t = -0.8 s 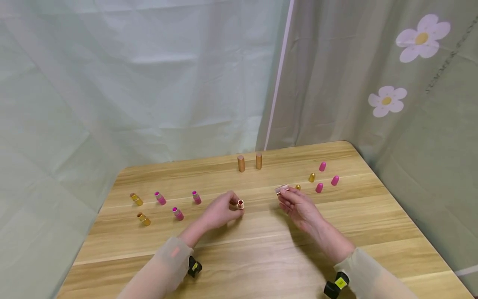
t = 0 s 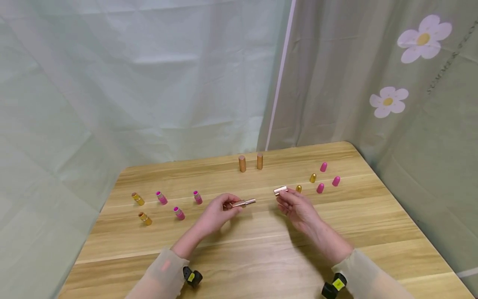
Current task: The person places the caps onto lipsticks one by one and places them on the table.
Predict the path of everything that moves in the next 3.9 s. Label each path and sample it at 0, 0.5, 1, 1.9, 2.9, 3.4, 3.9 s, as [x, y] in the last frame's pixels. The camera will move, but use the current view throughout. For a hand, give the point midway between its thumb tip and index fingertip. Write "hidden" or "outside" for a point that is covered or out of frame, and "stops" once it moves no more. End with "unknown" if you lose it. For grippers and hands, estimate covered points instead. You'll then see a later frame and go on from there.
rose-gold lipstick base: [241, 203] [245, 199] [243, 200] [244, 201] [245, 203] [247, 200] [262, 183]
rose-gold lipstick cap: [280, 191] [272, 193] [265, 195] [260, 198] [246, 196] [247, 193] [262, 177]
left hand: [233, 206] [240, 202] [242, 202] [243, 204] [238, 203] [239, 200] [253, 183]
right hand: [272, 192] [264, 194] [258, 196] [253, 198] [263, 196] [283, 205] [289, 204]

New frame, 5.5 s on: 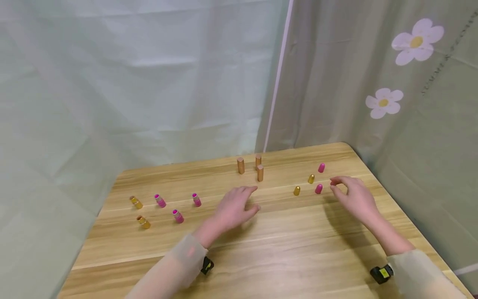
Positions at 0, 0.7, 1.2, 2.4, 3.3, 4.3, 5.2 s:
pink lipstick cap: [333, 182] [334, 181] [334, 180] [319, 176] [281, 193] stops
left hand: [250, 197] [280, 227] [281, 232] [262, 225] [212, 207] [168, 218] [170, 220]
right hand: [324, 184] [329, 178] [327, 181] [309, 177] [273, 193] stops

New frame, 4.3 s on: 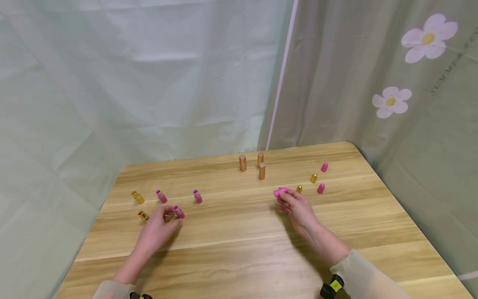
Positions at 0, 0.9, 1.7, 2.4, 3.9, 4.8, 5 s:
pink lipstick cap: [280, 192] [279, 193] [278, 194] [275, 192] [260, 197] stops
pink lipstick base: [178, 212] [177, 212] [204, 210] [232, 201] [246, 200] [249, 203] [250, 203]
left hand: [169, 215] [171, 216] [195, 215] [224, 205] [241, 202] [243, 205] [244, 206]
right hand: [272, 192] [271, 193] [270, 194] [266, 193] [252, 197] stops

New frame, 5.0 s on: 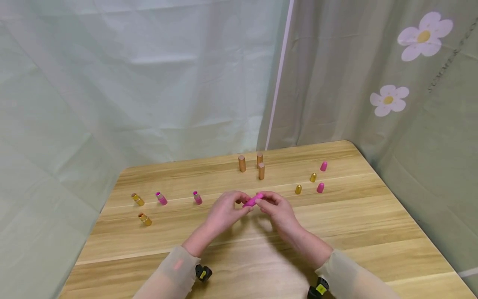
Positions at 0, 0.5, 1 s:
pink lipstick cap: [258, 198] [246, 192] [243, 177]
pink lipstick base: [249, 203] [246, 198] [244, 182]
left hand: [244, 206] [239, 198] [236, 184]
right hand: [248, 198] [258, 195] [277, 196]

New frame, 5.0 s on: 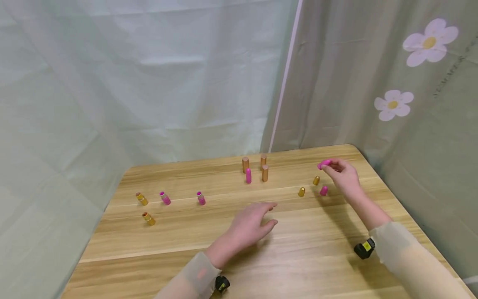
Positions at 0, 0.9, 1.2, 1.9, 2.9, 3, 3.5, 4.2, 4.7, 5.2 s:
pink lipstick cap: [324, 164] [284, 192] [285, 193] [284, 194] [283, 197] [283, 197] [283, 195] [272, 196] [264, 199] [260, 201]
pink lipstick base: [201, 198] [201, 198] [201, 198] [201, 198] [201, 197] [202, 198] [215, 198] [241, 201] [247, 203] [247, 203]
left hand: [269, 213] [239, 214] [216, 212] [190, 199] [194, 202] [194, 202] [207, 202] [231, 205] [238, 205] [240, 205]
right hand: [316, 165] [275, 193] [277, 194] [276, 196] [275, 197] [275, 197] [275, 196] [263, 198] [254, 200] [251, 202]

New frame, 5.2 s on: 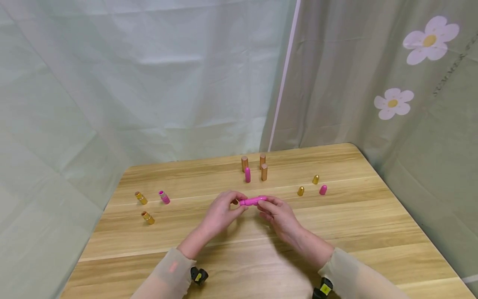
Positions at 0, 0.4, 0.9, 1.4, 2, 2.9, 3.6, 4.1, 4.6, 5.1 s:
pink lipstick cap: [258, 200] [259, 201] [259, 201] [258, 202] [259, 196] [268, 181] stops
pink lipstick base: [246, 203] [247, 204] [249, 206] [251, 207] [257, 201] [268, 187] stops
left hand: [239, 204] [241, 205] [241, 209] [245, 209] [251, 202] [261, 188] [256, 199] [279, 222] [288, 233] [291, 234]
right hand: [250, 201] [251, 202] [249, 203] [252, 203] [280, 200] [299, 201] [322, 190] [325, 186] [320, 188] [315, 189]

